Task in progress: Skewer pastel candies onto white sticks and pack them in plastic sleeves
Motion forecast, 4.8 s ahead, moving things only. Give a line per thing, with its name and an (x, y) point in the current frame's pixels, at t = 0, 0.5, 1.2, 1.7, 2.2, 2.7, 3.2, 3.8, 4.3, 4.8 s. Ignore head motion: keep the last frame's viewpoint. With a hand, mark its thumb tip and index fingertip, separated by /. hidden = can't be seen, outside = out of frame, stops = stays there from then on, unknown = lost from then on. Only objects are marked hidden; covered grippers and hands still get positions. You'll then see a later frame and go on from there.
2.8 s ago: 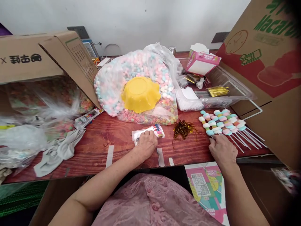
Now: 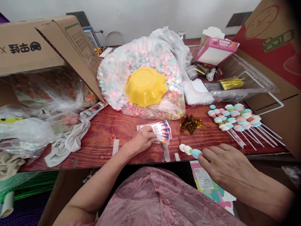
pastel candy skewer: (191, 151) (195, 147) (189, 139) (179, 143) (176, 139) (161, 147) (154, 149) (144, 142) (141, 145) (139, 151)
printed clear plastic sleeve: (159, 137) (157, 137) (158, 137) (156, 138) (157, 136) (155, 145) (152, 148) (144, 142) (141, 146) (137, 153)
left hand: (156, 138)/(157, 142) (155, 136)/(155, 138) (156, 137)/(155, 138) (157, 138)/(155, 139) (160, 142)/(160, 134) (164, 154)/(158, 148) (158, 152)/(156, 149) (148, 151)/(146, 147) (150, 152)/(147, 145) (146, 172)/(142, 159)
right hand: (210, 159)/(205, 164) (215, 143)/(214, 151) (213, 146)/(205, 145) (201, 150)/(193, 148) (191, 144)/(188, 144) (180, 146)/(176, 150) (165, 147)/(163, 151) (169, 135)/(164, 139) (160, 138)/(159, 143) (166, 138)/(164, 144)

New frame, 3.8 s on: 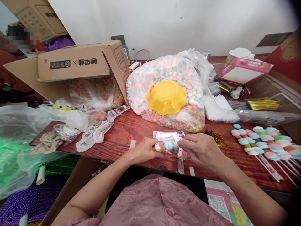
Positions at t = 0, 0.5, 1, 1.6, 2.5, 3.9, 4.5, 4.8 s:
pastel candy skewer: (165, 146) (161, 148) (162, 152) (160, 153) (158, 154) (160, 154) (164, 147) (152, 147)
printed clear plastic sleeve: (162, 146) (159, 149) (156, 154) (158, 154) (157, 155) (159, 158) (163, 148) (150, 150)
left hand: (164, 157)/(161, 152) (165, 158)/(163, 151) (162, 175)/(158, 162) (167, 165)/(163, 155) (166, 148)/(164, 152) (166, 140)/(167, 147) (164, 151)/(163, 156) (160, 142)/(157, 147)
right hand: (188, 145)/(182, 148) (179, 146)/(176, 150) (185, 147)/(182, 152) (179, 155)/(175, 158) (176, 145)/(166, 146) (173, 142)/(165, 138) (169, 147)/(169, 154) (186, 154)/(184, 155)

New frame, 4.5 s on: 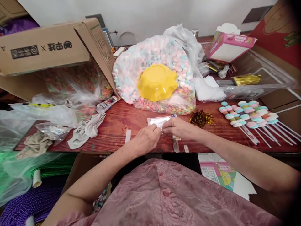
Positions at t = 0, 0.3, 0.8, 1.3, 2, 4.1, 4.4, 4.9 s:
pastel candy skewer: (159, 131) (147, 132) (154, 144) (143, 136) (158, 141) (154, 137) (155, 128) (136, 135)
printed clear plastic sleeve: (157, 132) (145, 135) (153, 146) (143, 138) (158, 142) (153, 136) (154, 125) (137, 139)
gold twist tie: hidden hidden hidden hidden (166, 136) (160, 146) (157, 140) (136, 125)
left hand: (159, 134)/(158, 139) (154, 127)/(152, 132) (162, 134)/(162, 138) (151, 127)/(150, 131) (164, 132)/(163, 140) (157, 146)/(150, 145) (165, 137)/(167, 137) (141, 134)/(144, 133)
right hand: (163, 130)/(164, 136) (179, 134)/(178, 136) (176, 138)/(176, 142) (172, 139)/(171, 142) (170, 139)/(169, 142) (166, 140)/(162, 142) (159, 135)/(162, 140) (140, 129)/(137, 132)

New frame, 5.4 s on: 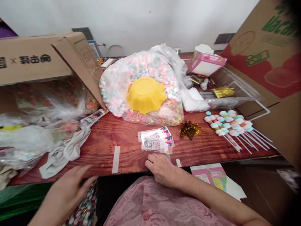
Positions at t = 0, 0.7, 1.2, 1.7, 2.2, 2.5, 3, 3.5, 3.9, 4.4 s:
pastel candy skewer: (215, 126) (219, 126) (199, 131) (185, 140) (183, 142) (181, 142) (175, 146) (170, 150) (169, 154) (170, 162)
printed clear plastic sleeve: (155, 146) (157, 135) (158, 135) (157, 138) (157, 139) (156, 141) (158, 146) (159, 151) (158, 152) (159, 159)
right hand: (155, 167)/(151, 168) (228, 137)/(229, 140) (214, 142)/(212, 139) (200, 149)/(197, 148) (199, 150)/(197, 149) (198, 150)/(196, 148) (197, 149)/(192, 149) (193, 148)/(188, 148) (188, 152)/(185, 155) (192, 157)/(187, 156)

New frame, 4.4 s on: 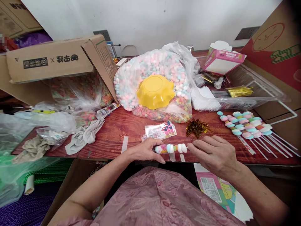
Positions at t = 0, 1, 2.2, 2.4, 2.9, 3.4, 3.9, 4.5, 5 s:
pastel candy skewer: (171, 149) (161, 152) (156, 153) (158, 153) (155, 154) (155, 151) (161, 149) (161, 153) (155, 157)
printed clear plastic sleeve: (162, 149) (160, 152) (154, 152) (154, 153) (155, 154) (155, 151) (161, 150) (161, 155) (154, 158)
left hand: (167, 165)/(165, 155) (168, 167)/(169, 152) (162, 162)/(153, 157) (162, 166)/(153, 160) (165, 169)/(162, 161) (159, 145)/(161, 144) (164, 136)/(165, 145) (166, 142)/(166, 146) (168, 153)/(164, 159)
right hand: (194, 148)/(189, 148) (170, 150)/(168, 152) (174, 153)/(171, 157) (179, 155)/(174, 160) (164, 156)/(160, 157) unknown

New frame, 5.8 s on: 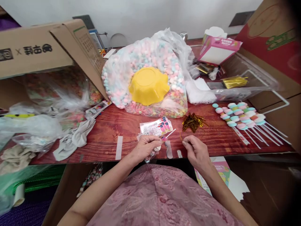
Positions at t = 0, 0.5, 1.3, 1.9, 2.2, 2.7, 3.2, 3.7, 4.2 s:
pastel candy skewer: (154, 151) (152, 153) (156, 155) (146, 168) (148, 146) (150, 146) (139, 148) hidden hidden
printed clear plastic sleeve: (153, 153) (151, 155) (155, 155) (143, 167) (147, 144) (149, 149) (138, 148) hidden hidden
gold twist tie: (182, 140) (155, 140) (161, 145) (159, 170) (156, 158) (156, 128) (141, 144) hidden hidden
left hand: (164, 142)/(162, 145) (160, 143)/(158, 150) (165, 152)/(162, 156) (156, 175)/(158, 171) (151, 151)/(147, 148) (150, 126)/(149, 112) (135, 151)/(141, 150) (133, 150)/(134, 144) (153, 132)/(155, 132)
right hand: (183, 141)/(182, 146) (161, 144)/(157, 138) (167, 152)/(167, 156) (164, 170)/(163, 171) (160, 151)/(161, 155) (156, 136)/(158, 141) (138, 148)/(140, 154) (167, 140)/(162, 142) (248, 124)/(247, 126)

